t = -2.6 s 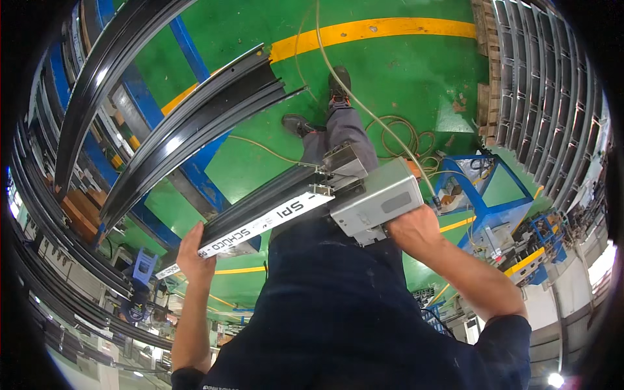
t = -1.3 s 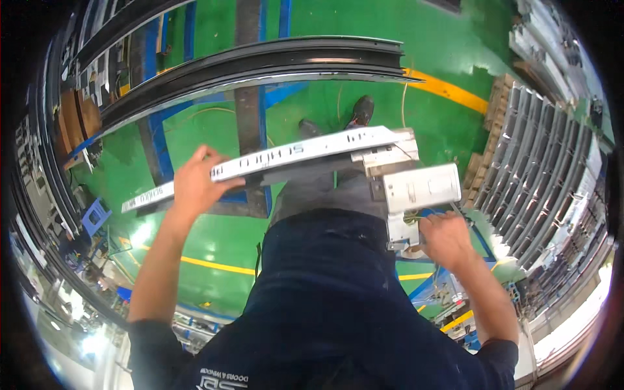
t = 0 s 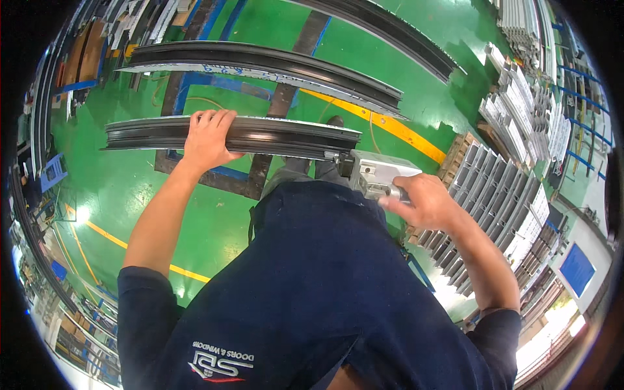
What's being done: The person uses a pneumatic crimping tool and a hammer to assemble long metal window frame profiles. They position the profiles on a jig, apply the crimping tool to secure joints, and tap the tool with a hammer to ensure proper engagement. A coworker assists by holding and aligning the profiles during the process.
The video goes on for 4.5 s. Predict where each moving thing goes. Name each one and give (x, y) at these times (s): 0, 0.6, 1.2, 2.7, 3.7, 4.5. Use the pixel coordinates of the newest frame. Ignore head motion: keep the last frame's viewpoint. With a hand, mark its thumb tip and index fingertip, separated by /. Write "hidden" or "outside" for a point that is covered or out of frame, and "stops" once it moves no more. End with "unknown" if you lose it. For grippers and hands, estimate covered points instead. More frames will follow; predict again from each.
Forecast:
black metal profile with white Schüco tape: (239, 135) (219, 130) (233, 133) (237, 129) (226, 120) (262, 161)
silver pneumatic crimping tool: (380, 177) (363, 184) (384, 188) (368, 189) (363, 191) (396, 195)
left hand: (237, 150)/(235, 114) (240, 135)/(181, 121) (270, 152)/(298, 127) (237, 150)/(235, 109) (282, 188)/(280, 178) (279, 183)/(299, 172)
right hand: (384, 203)/(400, 195) (378, 210)/(390, 189) (396, 188)/(404, 184) (390, 215)/(399, 202) (378, 214)/(380, 193) (418, 191)/(423, 181)

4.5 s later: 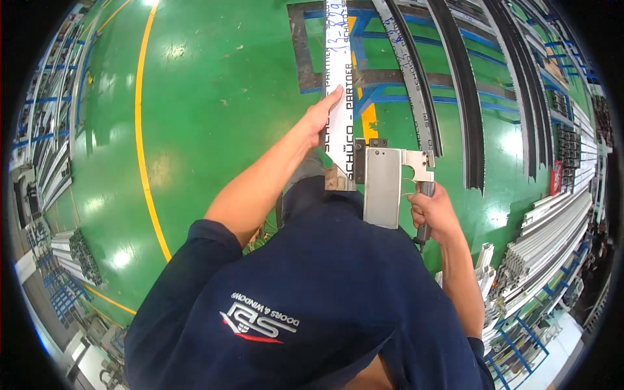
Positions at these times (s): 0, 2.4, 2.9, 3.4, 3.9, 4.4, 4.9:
black metal profile with white Schüco tape: (338, 78) (350, 51) stops
silver pneumatic crimping tool: (392, 183) (344, 125) (333, 129) (354, 142) (359, 156) (361, 163) (367, 166)
green-handled mallet: hidden outside outside (509, 316) (443, 114) (395, 102) (390, 83)
left hand: (340, 88)/(350, 105) (367, 103)/(365, 115) (346, 95)/(342, 110) (363, 131)/(361, 146) (377, 170)/(371, 180) (389, 183)/(379, 195) (394, 180)/(366, 181)
right hand: (410, 196)/(420, 193) (350, 388)/(349, 385) outside (520, 314)/(521, 307) (429, 107)/(431, 124) (378, 105)/(396, 120) (378, 87)/(391, 107)

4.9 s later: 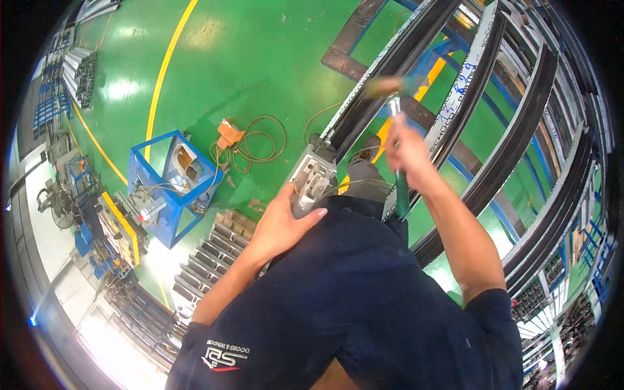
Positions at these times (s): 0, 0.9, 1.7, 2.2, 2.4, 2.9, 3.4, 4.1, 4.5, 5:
silver pneumatic crimping tool: (314, 179) (332, 161) (325, 174) (316, 182) (315, 181) (343, 143) (345, 145) (334, 158) (328, 161) (320, 157)
green-handled mallet: (399, 127) (396, 133) (408, 103) (376, 149) (417, 108) (446, 105) (432, 87) (401, 134) (402, 131) (508, 187)
left hand: (323, 211)/(305, 189) (347, 193)/(322, 168) (337, 209)/(313, 187) (327, 213)/(307, 187) (326, 212)/(306, 186) (350, 180)/(329, 153) (356, 183)/(337, 162) (343, 194)/(322, 172) (336, 197)/(320, 174) (325, 185)/(315, 172)
right hand: (393, 117)/(390, 144) (398, 118)/(408, 141) (421, 97)/(419, 124) (371, 145)/(384, 170) (415, 103)/(410, 130) (439, 90)/(438, 116) (420, 77)/(418, 101) (385, 127)/(396, 151) (387, 124)/(399, 150) (492, 168)/(482, 173)

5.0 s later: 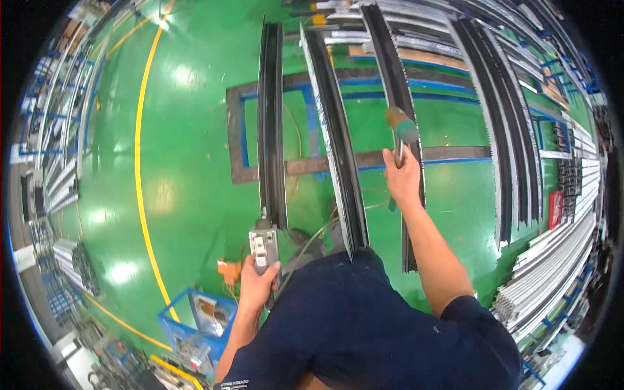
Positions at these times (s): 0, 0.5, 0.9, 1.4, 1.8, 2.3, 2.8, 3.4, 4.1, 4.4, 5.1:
silver pneumatic crimping tool: (263, 248) (266, 239) (270, 240) (266, 238) (268, 244) (264, 245) (264, 249) (268, 245) (271, 239) (269, 235) (270, 226)
green-handled mallet: (400, 151) (343, 114) (362, 96) (389, 91) (384, 94) (417, 121) (457, 124) (378, 110) (411, 108) (413, 106) (292, 158)
black metal profile with blue-marked tape: (335, 136) (334, 125) (356, 105) (380, 103) (377, 112) (378, 108) (378, 108) (378, 108) (409, 109) (412, 106) (411, 95)
long black metal profile: (400, 112) (400, 112) (400, 112) (400, 112) (400, 112) (411, 125) (449, 130) (446, 96) stops
left hand: (278, 263)/(268, 259) (281, 255)/(271, 249) (285, 255)/(271, 248) (278, 251)/(268, 244) (280, 257)/(270, 252) (276, 259)/(266, 253) (273, 262)/(263, 257) (280, 259)/(270, 253) (287, 252)/(275, 247) (287, 250)/(271, 245) (289, 238)/(275, 240)
right hand: (387, 149)/(389, 159) (324, 128)/(355, 117) (351, 110)/(370, 106) (374, 101)/(393, 100) (369, 99)/(389, 96) (413, 122)/(417, 123) (453, 122)/(457, 120) (360, 118)/(381, 117) (406, 115)/(414, 114) (409, 110)/(417, 113) (279, 152)/(300, 168)

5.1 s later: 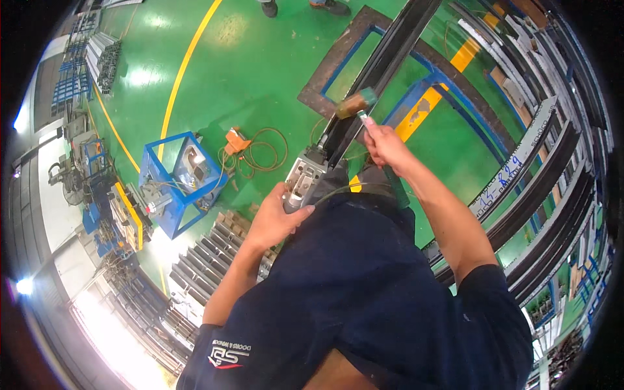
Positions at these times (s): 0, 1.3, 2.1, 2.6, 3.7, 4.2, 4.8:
silver pneumatic crimping tool: (304, 179) (296, 194) (292, 197) (289, 188) (285, 188) (289, 193) (313, 198)
green-handled mallet: (374, 132) (363, 148) (381, 150) (487, 157) (512, 214) (492, 250) (492, 250)
left hand: (313, 208)/(298, 193) (302, 223)/(288, 203) (292, 223)/(281, 204) (288, 209)/(285, 197) (279, 209)/(277, 193) (288, 210)/(293, 196) (273, 171)/(301, 141)
right hand: (367, 116)/(373, 146) (348, 137)/(362, 163) (370, 141)/(372, 164) (480, 147)/(484, 152) (511, 207)/(512, 213) (416, 204)/(424, 206) (297, 213)/(300, 212)

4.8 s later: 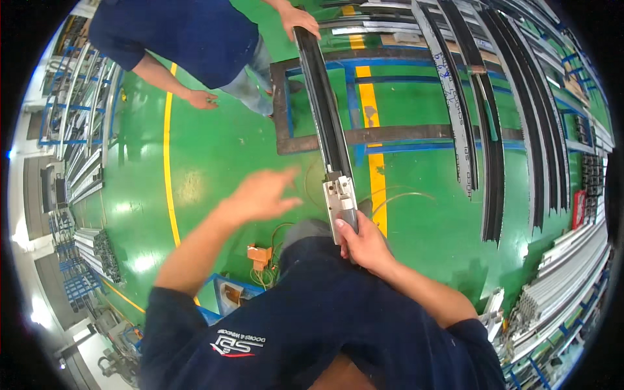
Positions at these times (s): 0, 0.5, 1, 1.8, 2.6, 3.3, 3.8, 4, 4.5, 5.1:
black metal profile with white Schüco tape: (323, 102) (320, 105) (316, 102) (319, 104) (327, 112) (329, 110) (334, 110) (331, 109) stops
silver pneumatic crimping tool: (340, 200) (340, 201) (338, 204) (338, 209) (358, 214) (361, 205) (336, 201) (327, 201) (325, 203) (321, 207)
left hand: (294, 206)/(298, 171) (308, 115)/(334, 97) (301, 109)/(330, 94) (301, 102)/(335, 92) (325, 131)/(311, 117) (332, 94)/(321, 98) (322, 73)/(320, 83) (319, 72)/(317, 81) (318, 69)/(315, 83) (323, 65)/(318, 78)
right hand: (338, 219)/(341, 222) (331, 223)/(346, 229) (330, 229)/(343, 226) (326, 241)/(340, 229) (355, 229)/(374, 224) (368, 217)/(378, 219) (326, 222)/(344, 217) (313, 228)/(331, 221) (312, 235)/(327, 225) (306, 242)/(322, 231)

